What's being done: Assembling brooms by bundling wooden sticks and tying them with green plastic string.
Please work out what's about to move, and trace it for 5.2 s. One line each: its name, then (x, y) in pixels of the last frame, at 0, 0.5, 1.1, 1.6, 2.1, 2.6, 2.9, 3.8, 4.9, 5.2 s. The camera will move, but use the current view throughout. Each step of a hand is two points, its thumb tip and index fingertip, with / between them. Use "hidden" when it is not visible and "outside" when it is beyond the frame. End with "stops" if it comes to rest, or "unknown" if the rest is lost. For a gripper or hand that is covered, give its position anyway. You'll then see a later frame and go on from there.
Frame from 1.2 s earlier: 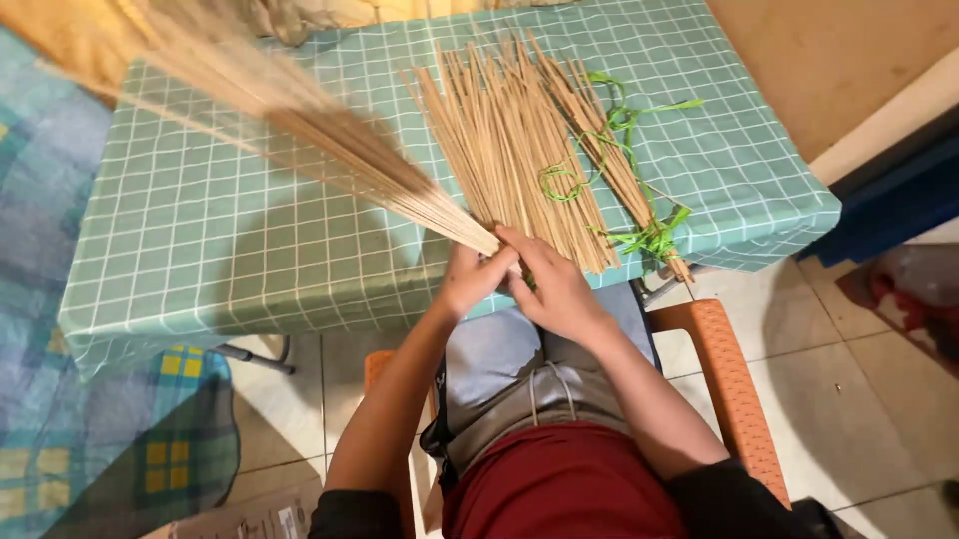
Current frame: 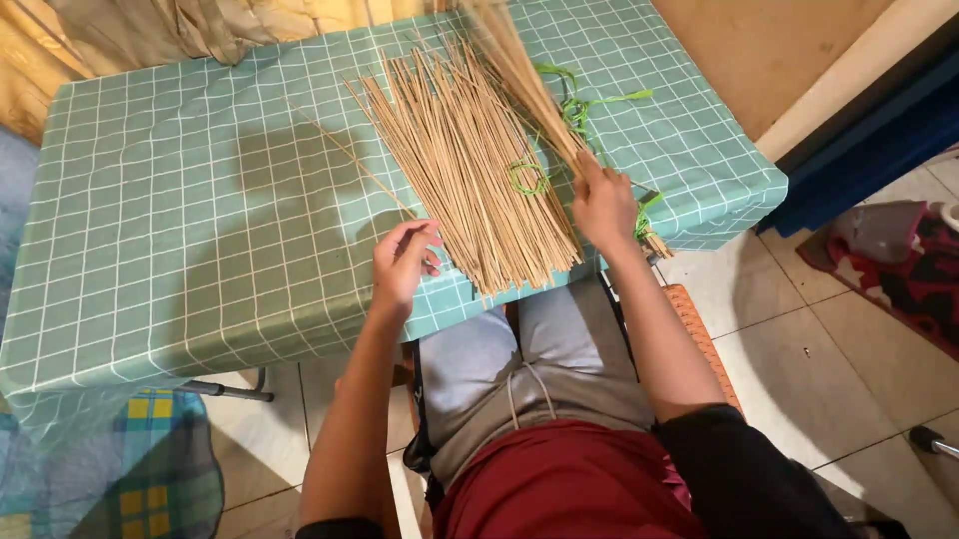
stick bundle tied with green string: (542, 105) (520, 140) stops
small bunch of loose wooden sticks: hidden hidden (510, 185) (465, 198) (379, 206) (346, 227) (346, 201) (296, 202) (333, 168) (338, 169)
left hand: (431, 230)/(433, 224) (422, 228)/(427, 224) (423, 230)/(430, 227) (436, 218)/(453, 232) (438, 221)/(449, 236) (423, 216)/(434, 247) (401, 210)/(425, 240) (324, 211)/(369, 234) (386, 225)/(429, 238) (404, 215)/(432, 213)
right hand: (580, 182)/(580, 158) (525, 225)/(542, 228) (531, 223)/(534, 217) (468, 276)/(467, 268) (458, 287)/(452, 277) (456, 270)/(458, 261) (530, 242)/(543, 227) (457, 277)/(456, 269) (463, 275)/(463, 259) (471, 274)/(474, 281)

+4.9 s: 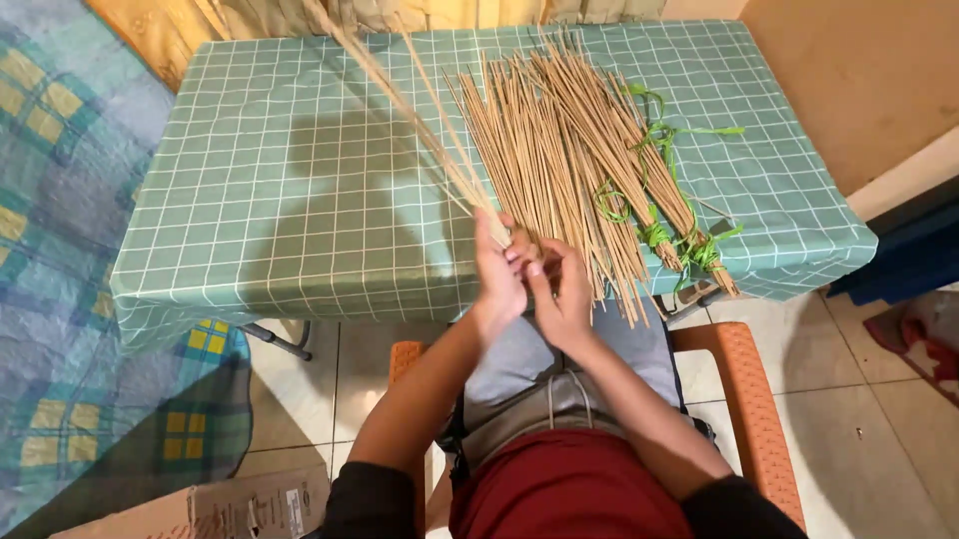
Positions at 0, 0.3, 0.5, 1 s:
left hand: (470, 206)/(506, 226) (486, 200)/(512, 204) (485, 200)/(509, 211) (460, 197)/(495, 205)
right hand: (531, 266)/(534, 251) (536, 268)/(537, 276) (535, 268)/(541, 281) (601, 228)/(601, 225)

